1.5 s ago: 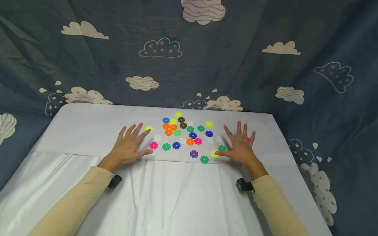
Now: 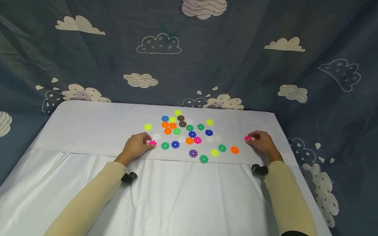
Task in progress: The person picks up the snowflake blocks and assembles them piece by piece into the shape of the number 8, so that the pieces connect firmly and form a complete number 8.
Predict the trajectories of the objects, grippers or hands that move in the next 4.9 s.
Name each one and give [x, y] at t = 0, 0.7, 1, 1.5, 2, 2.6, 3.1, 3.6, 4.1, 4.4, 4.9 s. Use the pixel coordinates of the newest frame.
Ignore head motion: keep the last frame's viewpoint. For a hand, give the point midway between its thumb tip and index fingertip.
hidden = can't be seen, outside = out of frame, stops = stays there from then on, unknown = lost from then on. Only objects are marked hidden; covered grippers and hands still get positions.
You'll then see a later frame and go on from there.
pink snowflake block: [248, 138] [249, 138] [248, 139] [242, 139] [212, 133] [173, 133] [159, 135] [156, 138] stops
right hand: [252, 138] [252, 138] [252, 138] [246, 137] [217, 132] [180, 132] [166, 134] [163, 135] stops

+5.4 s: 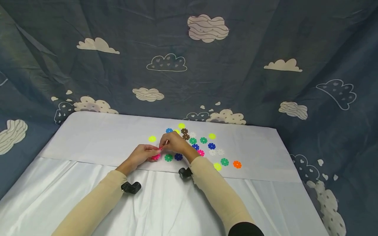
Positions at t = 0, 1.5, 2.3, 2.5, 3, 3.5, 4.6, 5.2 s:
green snowflake block: [169, 157] [160, 142] [157, 142] [158, 143] [156, 144] stops
left hand: [165, 150] [162, 149] [162, 149] [163, 150] [163, 151] [160, 146] stops
right hand: [166, 148] [166, 140] [164, 140] [164, 140] [163, 142] [163, 142] [169, 142] [166, 141]

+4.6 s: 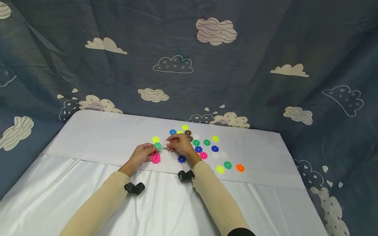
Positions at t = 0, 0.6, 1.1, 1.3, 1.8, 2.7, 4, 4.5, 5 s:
white snowflake block: [167, 142] [165, 142] [164, 144] [163, 144] [164, 145] [162, 146] [156, 144] stops
dark blue snowflake block: [182, 159] [182, 159] [182, 159] [182, 159] [182, 159] [182, 159] [185, 159] [173, 145] [161, 137]
right hand: [172, 143] [170, 142] [169, 144] [168, 144] [169, 144] [170, 145] [187, 161] [176, 147] [166, 135]

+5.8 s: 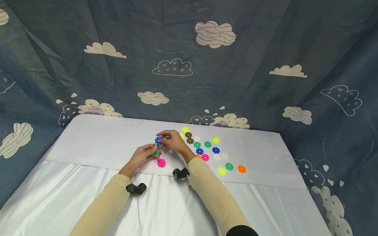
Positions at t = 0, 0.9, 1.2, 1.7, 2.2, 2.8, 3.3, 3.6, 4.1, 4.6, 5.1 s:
pink snowflake block: [161, 163] [162, 165] [164, 165] [162, 165] [163, 165] [171, 163] stops
pink snowflake block: [158, 159] [159, 160] [160, 160] [159, 161] [160, 161] [166, 161] [167, 163] stops
green snowflake block: [155, 153] [156, 155] [157, 156] [156, 156] [157, 156] [160, 158] [161, 162] stops
white snowflake block: [157, 147] [156, 148] [157, 149] [157, 149] [156, 149] [158, 151] [157, 156] stops
dark blue snowflake block: [158, 140] [157, 143] [157, 144] [157, 144] [157, 143] [156, 146] [156, 152] stops
right hand: [165, 137] [163, 140] [163, 140] [164, 141] [164, 141] [163, 143] [163, 145] [170, 143] [166, 143] [163, 142] [161, 141]

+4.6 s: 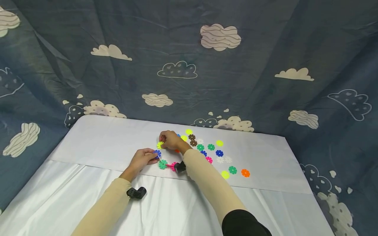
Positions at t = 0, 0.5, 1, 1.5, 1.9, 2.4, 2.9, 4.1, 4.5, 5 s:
pink snowflake block: [174, 167] [175, 167] [177, 164] [176, 164] [175, 165] [180, 164] [186, 162] stops
pink snowflake block: [169, 167] [169, 166] [171, 164] [170, 165] [170, 166] [174, 166] [182, 164] stops
green snowflake block: [162, 165] [163, 164] [164, 164] [164, 164] [164, 165] [168, 166] [176, 165] stops
white snowflake block: [159, 159] [160, 158] [161, 158] [160, 159] [160, 159] [163, 162] [170, 162] stops
dark blue snowflake block: [157, 154] [158, 153] [158, 154] [158, 155] [158, 155] [159, 158] [165, 159] [166, 160] stops
neon yellow snowflake block: [160, 145] [159, 146] [158, 147] [158, 149] [157, 149] [160, 151] [165, 154] [165, 153] [164, 155] [164, 156]
orange snowflake block: [177, 151] [177, 151] hidden hidden hidden hidden [179, 149] [163, 147] [162, 150] [161, 151]
left hand: [163, 153] [163, 152] [163, 152] [162, 153] [162, 152] [165, 152] [171, 154] stops
right hand: [166, 144] [165, 143] [163, 145] [164, 147] [162, 147] [165, 146] [184, 149] [168, 144] [168, 147] [167, 148]

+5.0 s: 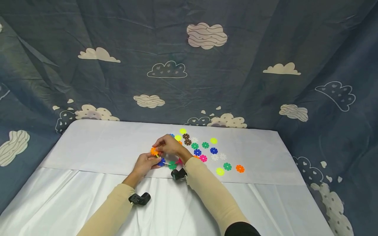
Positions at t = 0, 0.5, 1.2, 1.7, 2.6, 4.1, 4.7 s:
white snowflake block: hidden hidden hidden hidden [185, 153] [154, 147] [154, 149]
left hand: [166, 156] [166, 156] [167, 157] [159, 154] stops
right hand: [161, 148] [162, 146] [163, 148] [167, 146] [190, 149] [158, 143] [159, 146]

